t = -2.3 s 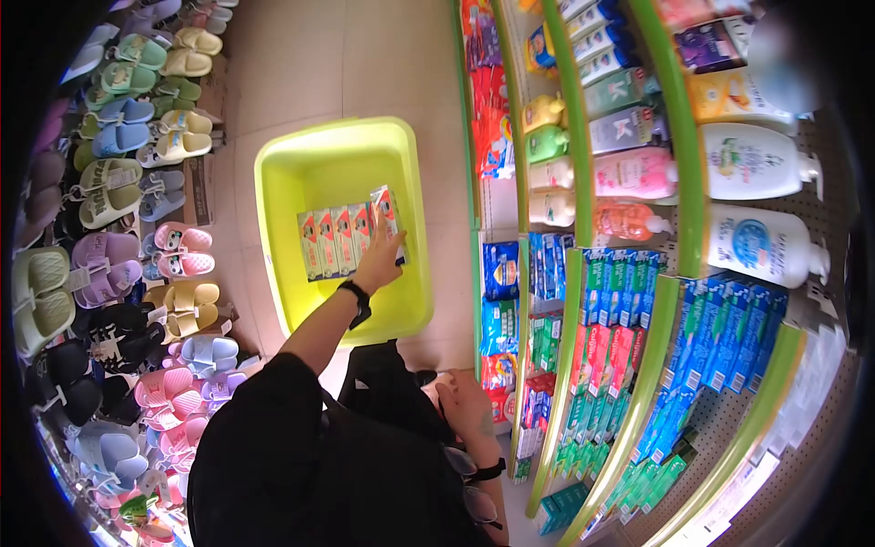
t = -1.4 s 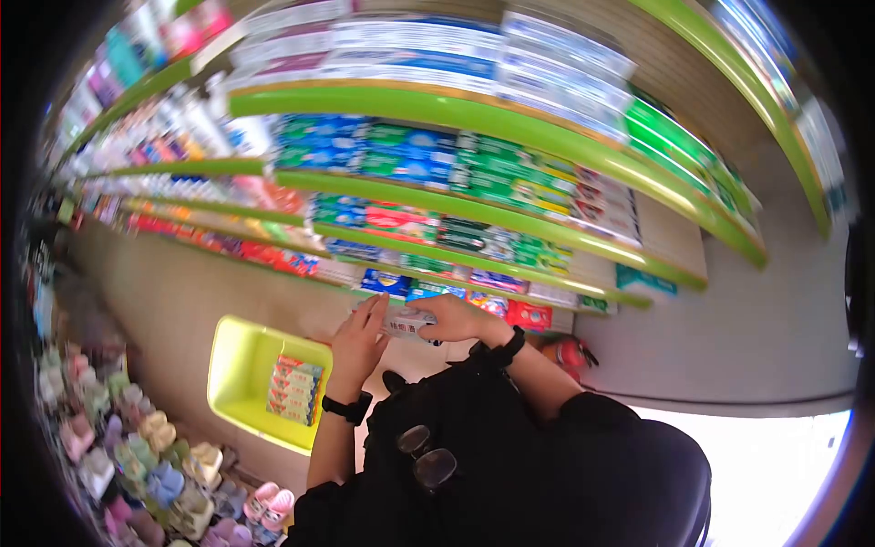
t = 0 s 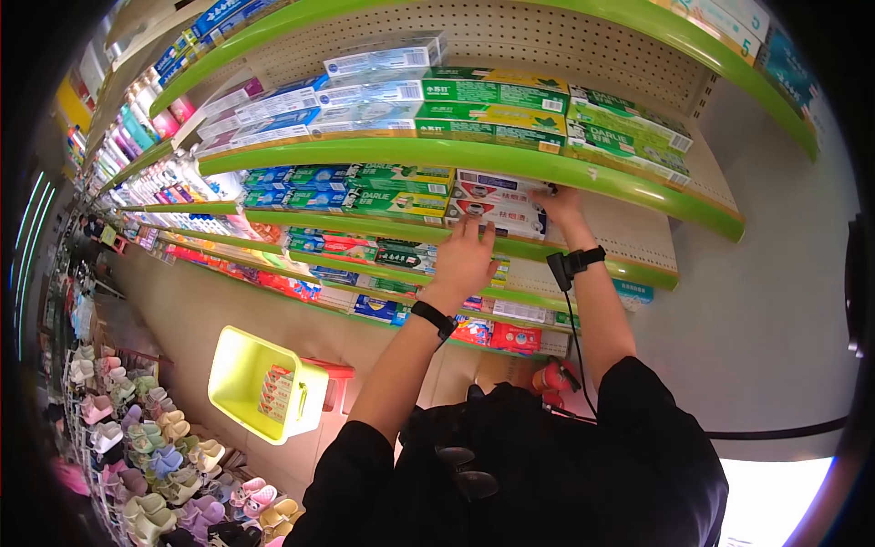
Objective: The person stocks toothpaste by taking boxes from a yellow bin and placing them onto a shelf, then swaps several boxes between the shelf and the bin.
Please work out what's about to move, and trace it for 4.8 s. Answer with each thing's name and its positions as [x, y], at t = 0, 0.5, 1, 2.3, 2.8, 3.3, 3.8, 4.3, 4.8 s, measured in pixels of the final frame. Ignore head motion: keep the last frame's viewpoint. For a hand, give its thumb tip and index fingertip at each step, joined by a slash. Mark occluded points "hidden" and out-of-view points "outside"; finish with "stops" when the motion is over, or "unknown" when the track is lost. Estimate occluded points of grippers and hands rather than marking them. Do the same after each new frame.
white and red toothpaste box: hidden hidden hidden [282, 382] [267, 375] [238, 324] [319, 325] [518, 226] [508, 200]
left hand: [493, 262]/[489, 224] [492, 260]/[490, 224] [391, 344]/[385, 346] [300, 391]/[284, 375] [283, 378]/[271, 368] [254, 347]/[232, 320] [306, 345]/[295, 315] [429, 272]/[417, 233] [501, 255]/[490, 209]
right hand: [526, 190]/[547, 174] [530, 199]/[560, 184] [430, 339]/[428, 327] [295, 363]/[301, 360] [277, 359]/[285, 357] [254, 349]/[257, 324] [329, 324]/[326, 315] [574, 242]/[569, 243] [538, 213]/[558, 196]

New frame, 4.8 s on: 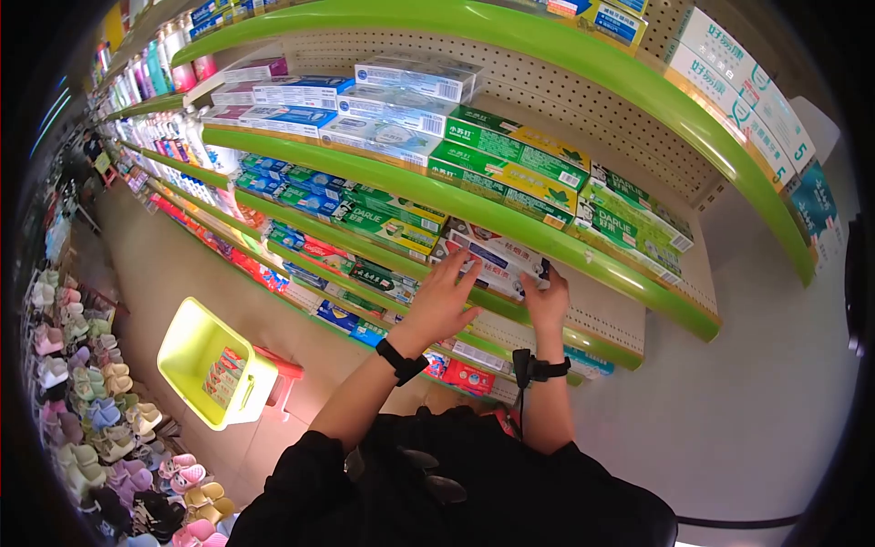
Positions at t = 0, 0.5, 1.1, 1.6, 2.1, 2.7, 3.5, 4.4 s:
white and red toothpaste box: [227, 377] [227, 377] [227, 377] [227, 377] [227, 377] [223, 374] [211, 302] [431, 284]
left hand: [478, 309]/[479, 262] [479, 303]/[476, 256] [429, 302]/[428, 281] [233, 366]/[231, 371] [225, 380]/[219, 374] [234, 380]/[224, 368] [222, 331]/[203, 292] [387, 301]/[382, 263]
right hand: [523, 273]/[546, 261] [517, 269]/[539, 255] [517, 268]/[544, 262] [289, 348]/[290, 336] [211, 371]/[211, 361] [244, 371]/[249, 364] [211, 332]/[217, 300] [496, 292]/[503, 283]

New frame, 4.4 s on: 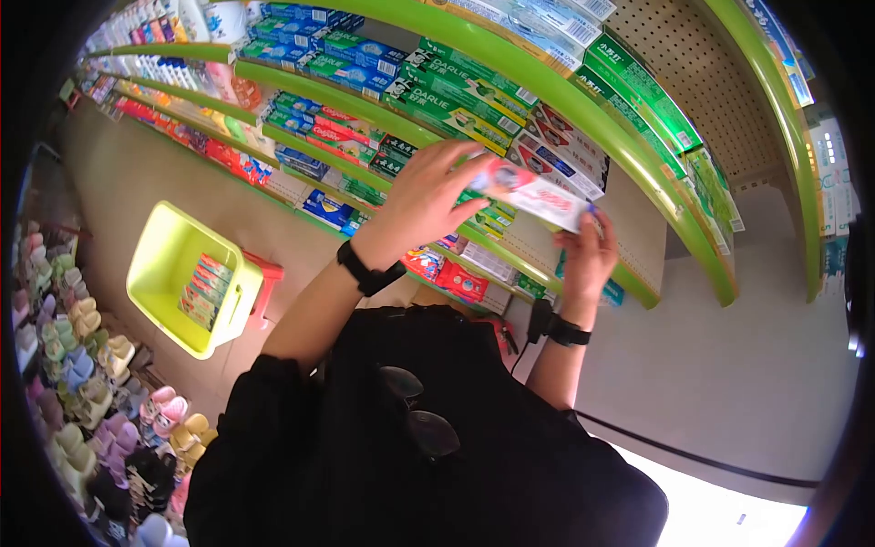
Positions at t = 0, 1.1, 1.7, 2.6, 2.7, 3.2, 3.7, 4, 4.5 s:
white and red toothpaste box: [533, 194] [574, 139] stops
white and red toothpaste box: [200, 304] [200, 304] [200, 304] [200, 304] [200, 304] [200, 304] [196, 297] [204, 298] [178, 293]
left hand: [481, 206]/[491, 161] [529, 194]/[533, 178] [531, 195]/[533, 180] [361, 232]/[350, 240] [316, 254]/[308, 263] [202, 313]/[203, 319] [209, 306]/[199, 297] [217, 303]/[210, 296] [198, 289]/[187, 277]
right hand: [587, 216]/[587, 207] [592, 151]/[612, 141] [591, 154]/[611, 138] [485, 210]/[499, 195] [418, 226]/[422, 210] [215, 295]/[214, 288] [221, 292]/[224, 289] [216, 287]/[224, 285] [215, 281]/[216, 281]

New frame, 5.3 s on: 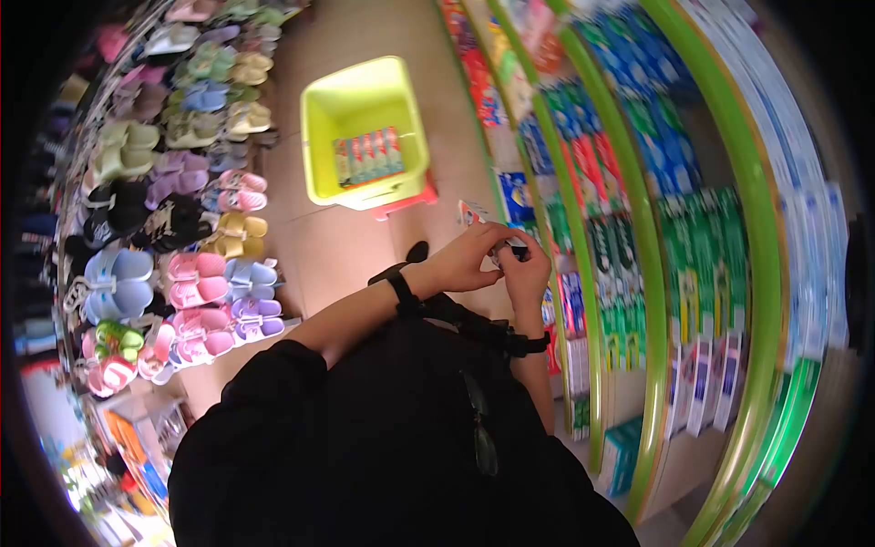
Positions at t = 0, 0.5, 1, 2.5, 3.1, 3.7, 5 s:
white and red toothpaste box: [489, 232] [648, 400] [726, 454] [731, 376] [725, 382] stops
white and red toothpaste box: [343, 163] [343, 163] [343, 163] [343, 163] [343, 163] [343, 163] [382, 155]
left hand: [498, 276]/[516, 235] [616, 382]/[652, 362] [678, 406]/[711, 392] [688, 393]/[697, 385] [684, 398]/[692, 390] [431, 162]/[421, 165] [380, 153]/[383, 154]
right hand: [500, 246]/[513, 234] [677, 424]/[675, 404] [721, 490]/[725, 476] [739, 397]/[754, 389] [732, 433]/[731, 436] [485, 223]/[491, 213] [395, 163]/[410, 157]

